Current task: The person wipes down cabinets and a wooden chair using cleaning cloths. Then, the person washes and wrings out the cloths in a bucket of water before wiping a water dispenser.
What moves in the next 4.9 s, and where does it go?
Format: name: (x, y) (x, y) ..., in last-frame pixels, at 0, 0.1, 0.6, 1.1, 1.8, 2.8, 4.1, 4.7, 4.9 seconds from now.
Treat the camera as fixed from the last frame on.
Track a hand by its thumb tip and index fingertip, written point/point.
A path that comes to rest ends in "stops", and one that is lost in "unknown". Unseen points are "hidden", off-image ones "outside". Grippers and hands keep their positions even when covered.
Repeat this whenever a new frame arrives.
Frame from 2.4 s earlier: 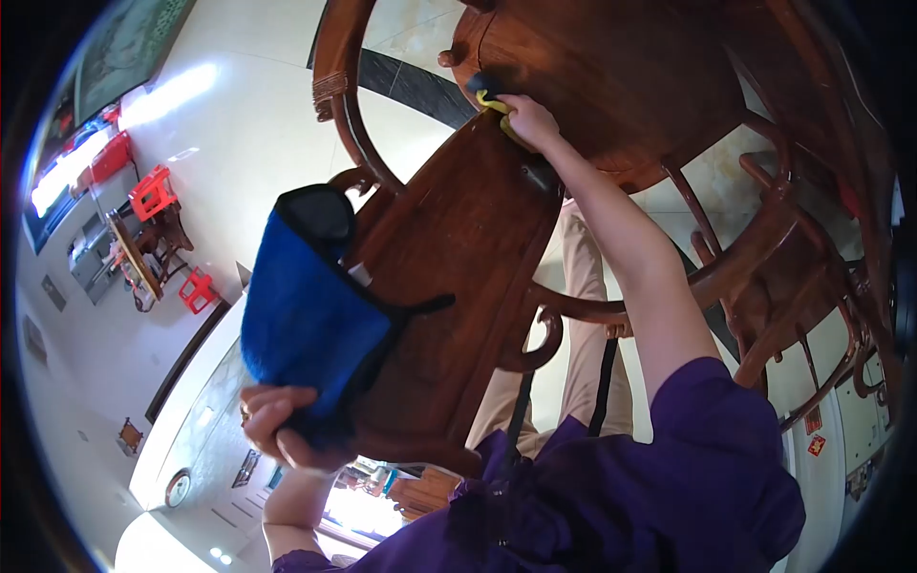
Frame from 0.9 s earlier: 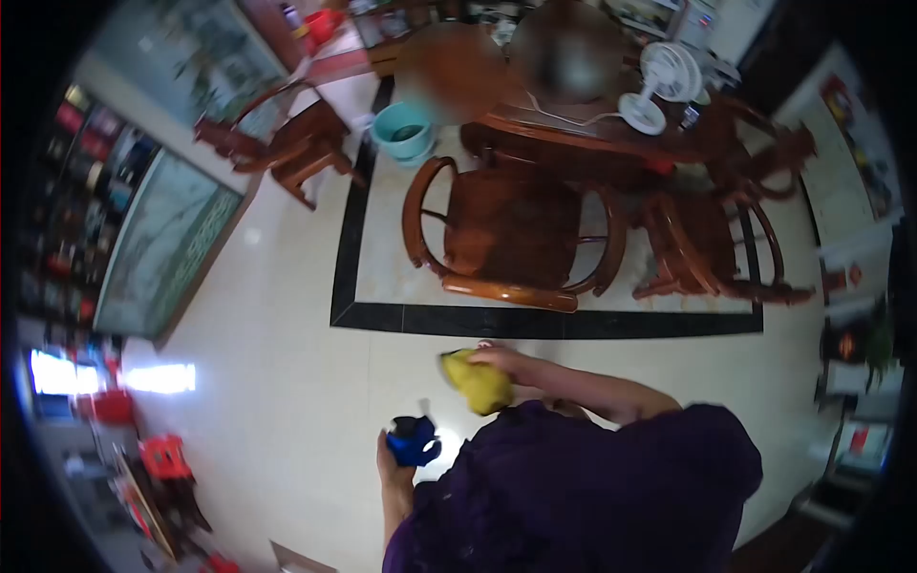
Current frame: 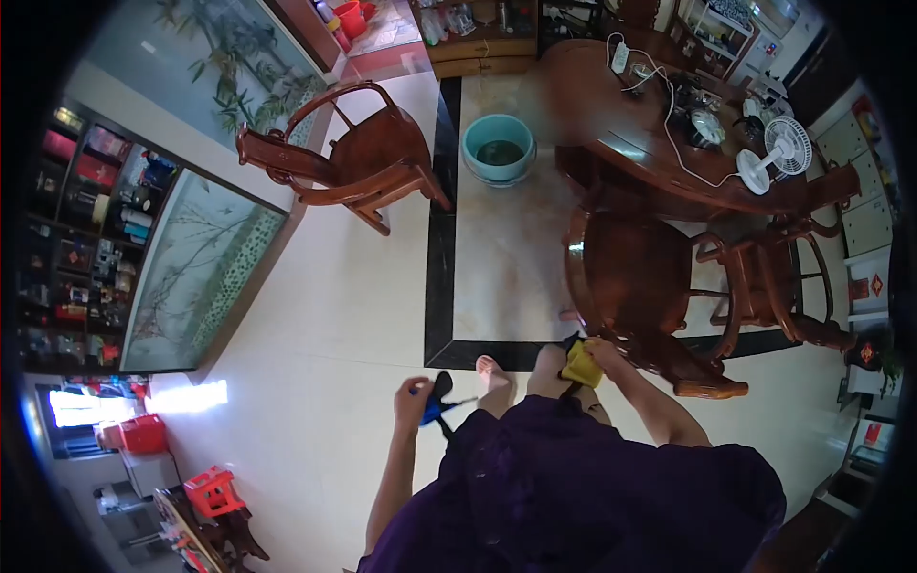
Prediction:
yellow and grey cleaning cloth: (580, 364) (571, 351) (516, 222) (488, 121) (526, 251) (526, 251) hidden hidden hidden
blue and grey cleaning cloth: (434, 401) (414, 379) (452, 308) (463, 173) (493, 147) (493, 147) hidden hidden hidden
teal plastic bucket: (499, 150) (499, 150) (499, 150) (499, 150) (499, 154) (495, 161) (447, 399) (451, 391) (453, 383)
left hand: (431, 384)/(426, 381) (405, 349)/(402, 348) (421, 246)/(418, 247) (457, 105)/(458, 109) (420, 158)/(418, 145) (392, 152)/(394, 148) (371, 246)/(375, 240) (350, 233)/(355, 228) (313, 167)/(318, 155)
right hand: (585, 347)/(581, 342) (578, 335)/(574, 333) (517, 221)/(521, 218) (499, 112)/(508, 118) (541, 156)/(534, 168) (511, 165)/(507, 169) (443, 391)/(440, 393) (445, 337)/(443, 337) (452, 301)/(450, 300)

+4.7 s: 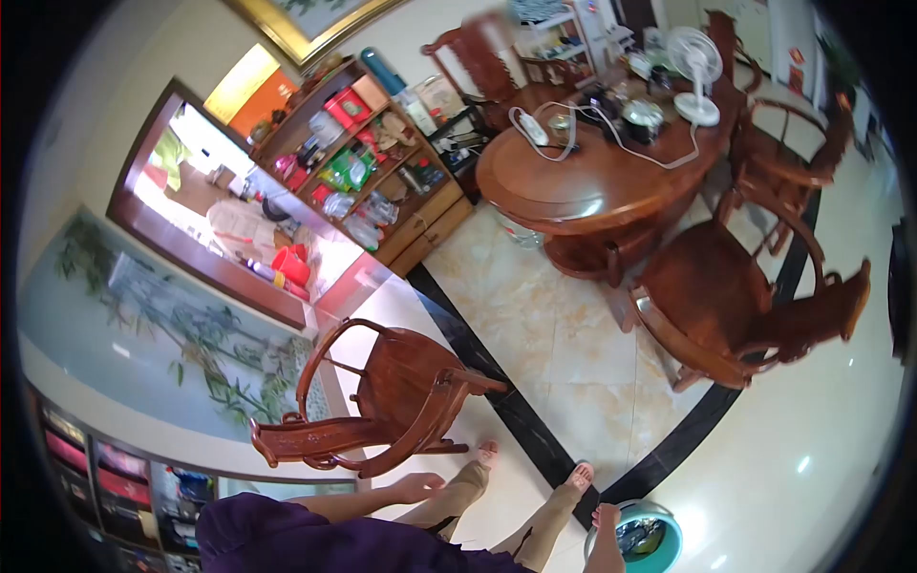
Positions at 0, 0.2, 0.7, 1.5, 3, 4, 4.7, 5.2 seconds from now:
round-backed wooden armchair: (394, 397) (394, 397) (400, 400) (404, 405) (461, 344) (496, 306) (507, 292) (507, 292)
left hand: (441, 492)/(442, 481) (351, 444)/(348, 428) (288, 395)/(281, 400) (313, 379)/(297, 371) (367, 285)/(360, 278) (427, 239)/(421, 237) (451, 263)/(457, 242) (493, 400)/(508, 380)
right hand: (600, 504)/(598, 506) (584, 471)/(580, 472) (400, 434)/(412, 459) (439, 390)/(448, 392) (542, 346)/(550, 351) (576, 287)/(583, 296) (448, 527)/(439, 536) (524, 567)/(522, 561)

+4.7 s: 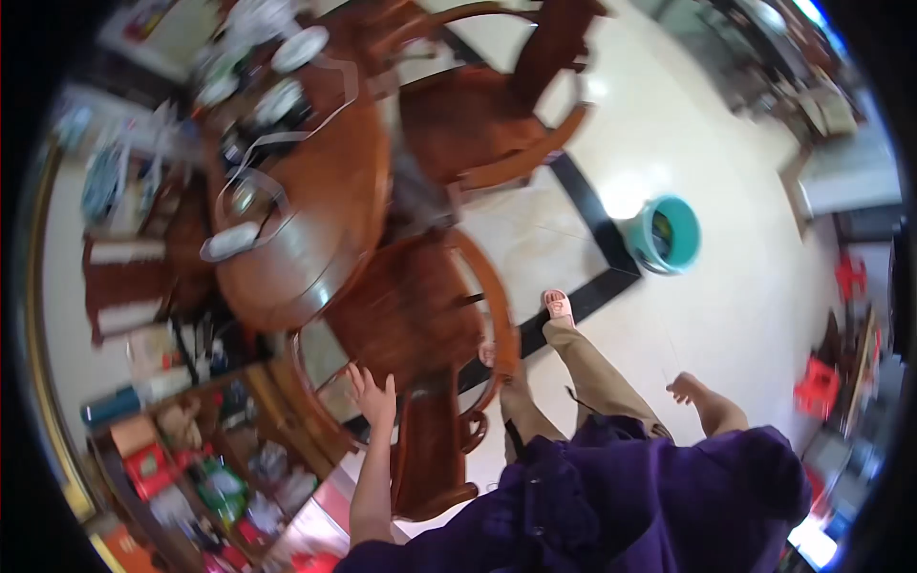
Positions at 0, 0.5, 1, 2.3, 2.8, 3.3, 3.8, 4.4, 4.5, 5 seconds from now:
yellow and grey cleaning cloth: hidden hidden (692, 210) (669, 225) (659, 221) (648, 217) (648, 217) (671, 223) (679, 224) (655, 237)
blue and grey cleaning cloth: hidden hidden (685, 229) (666, 236) (637, 247) (669, 227) (676, 225) (664, 219) (669, 221) (655, 244)
left hand: (392, 379)/(363, 369) (616, 321)/(603, 303) (668, 270)/(662, 257) (654, 225)/(659, 236) (638, 231)/(629, 236) (661, 223)/(655, 220) (667, 233)/(661, 224) (674, 231)/(674, 227) (682, 239)/(684, 234) (656, 236)/(653, 249)
right hand: (664, 387)/(671, 395) (697, 317)/(690, 321) (727, 276)/(720, 281) (670, 221)/(668, 225) (640, 249)/(639, 251) (678, 234)/(681, 234) (686, 225)/(685, 223) (670, 223)/(665, 233) (677, 228)/(672, 236) (652, 242)/(652, 243)

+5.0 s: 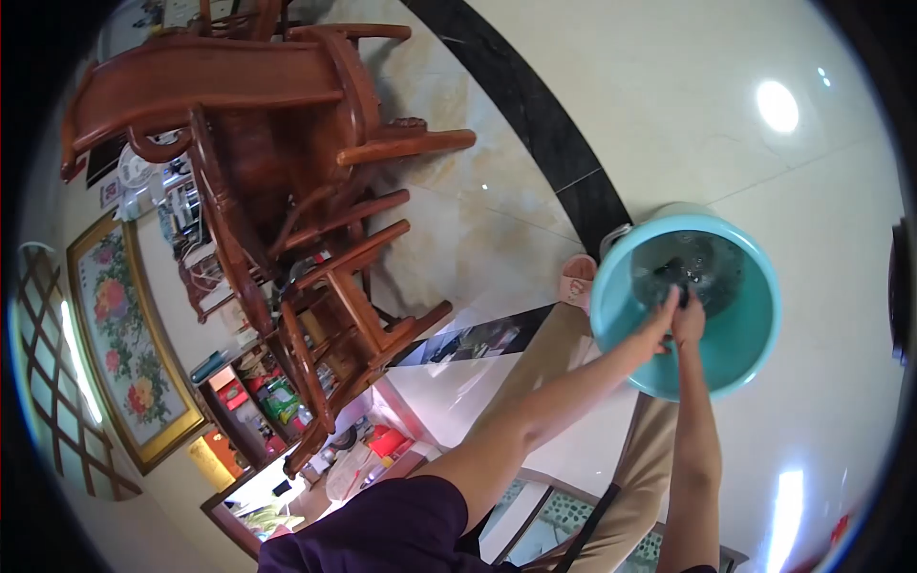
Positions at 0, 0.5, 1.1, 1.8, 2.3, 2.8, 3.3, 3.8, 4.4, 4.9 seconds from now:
yellow and grey cleaning cloth: (679, 291) (681, 328) (701, 318) (682, 309) (704, 326) (688, 353) (681, 319) (677, 314) (659, 428) outside
blue and grey cleaning cloth: (673, 304) (678, 352) (689, 342) (680, 323) (673, 332) (666, 373) (672, 332) (674, 326) (678, 327) outside
left hand: (674, 295)/(671, 307) (693, 318)/(692, 322) (692, 333)/(708, 332) (677, 343)/(679, 281) (685, 310)/(702, 335) (665, 345)/(698, 379) (693, 343)/(686, 335) (676, 335)/(661, 319) (672, 342)/(668, 332) outside
right hand: (674, 293)/(685, 289) (676, 387)/(684, 390) (704, 299)/(692, 289) (676, 276)/(686, 279) (708, 273)/(686, 251) (702, 333)/(675, 314) (677, 276)/(678, 290) (694, 291)/(686, 300) (687, 326)/(717, 338) outside/(585, 570)

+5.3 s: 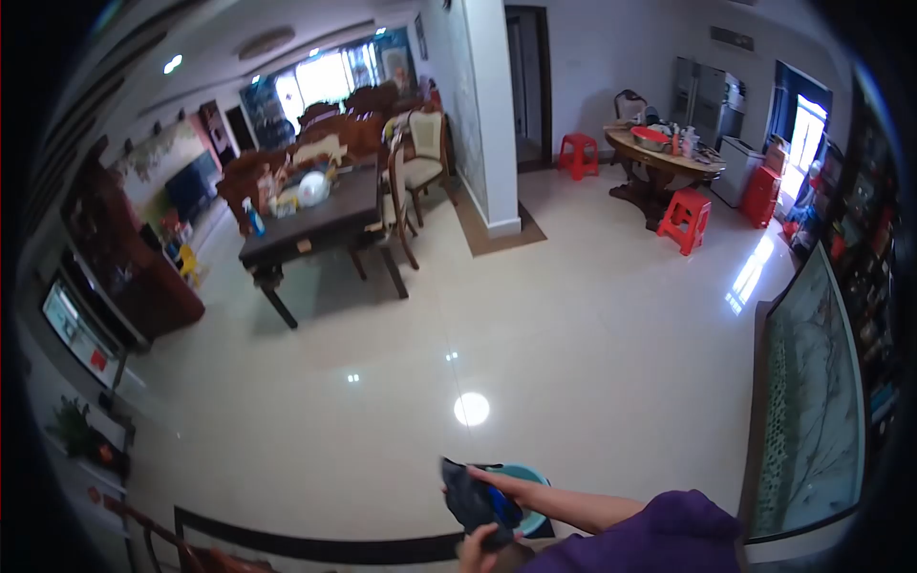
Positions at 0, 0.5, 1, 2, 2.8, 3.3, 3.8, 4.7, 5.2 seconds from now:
yellow and grey cleaning cloth: (467, 497) (307, 430) (229, 386) (139, 395) (103, 421) (88, 455) hidden hidden hidden
blue and grey cleaning cloth: (496, 504) (326, 436) (235, 393) (140, 402) (104, 424) (88, 454) (79, 479) hidden hidden
left hand: (492, 528)/(495, 518) (303, 443)/(307, 439) (217, 404)/(225, 401) (136, 391)/(139, 392) (103, 417)/(105, 418) (88, 443)/(90, 444) (78, 468)/(79, 470) unknown
right hand: (470, 471)/(455, 488) (316, 408)/(321, 413) (222, 353)/(219, 360) (129, 380)/(129, 388) (64, 364)/(58, 378) unknown

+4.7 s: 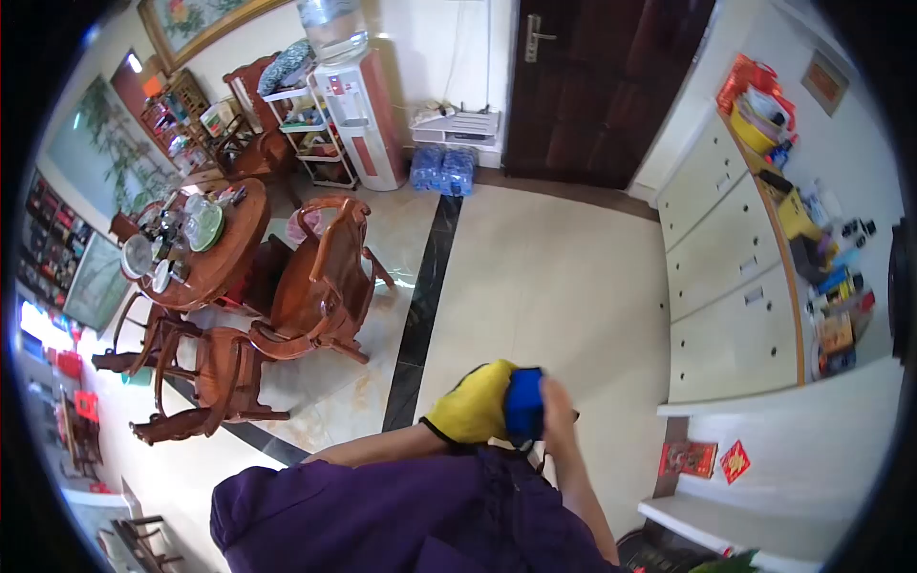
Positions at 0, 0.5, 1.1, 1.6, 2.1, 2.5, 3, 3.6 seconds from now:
yellow and grey cleaning cloth: (471, 404) (451, 213) (448, 109) (396, 82) (328, 53) (313, 0) (340, 20) (296, 22)
blue and grey cleaning cloth: (524, 403) (481, 197) (468, 100) (430, 51) (381, 40) outside outside outside
left hand: (511, 412)/(521, 374) (469, 192)/(467, 182) (446, 87)/(463, 87) (392, 70)/(392, 79) (328, 45)/(324, 45) outside (354, 15)/(348, 6) (296, 14)/(288, 18)
right hand: (540, 386)/(537, 385) (499, 192)/(502, 191) (468, 83)/(457, 90) (427, 46)/(413, 53) (392, 29)/(380, 33) outside outside outside

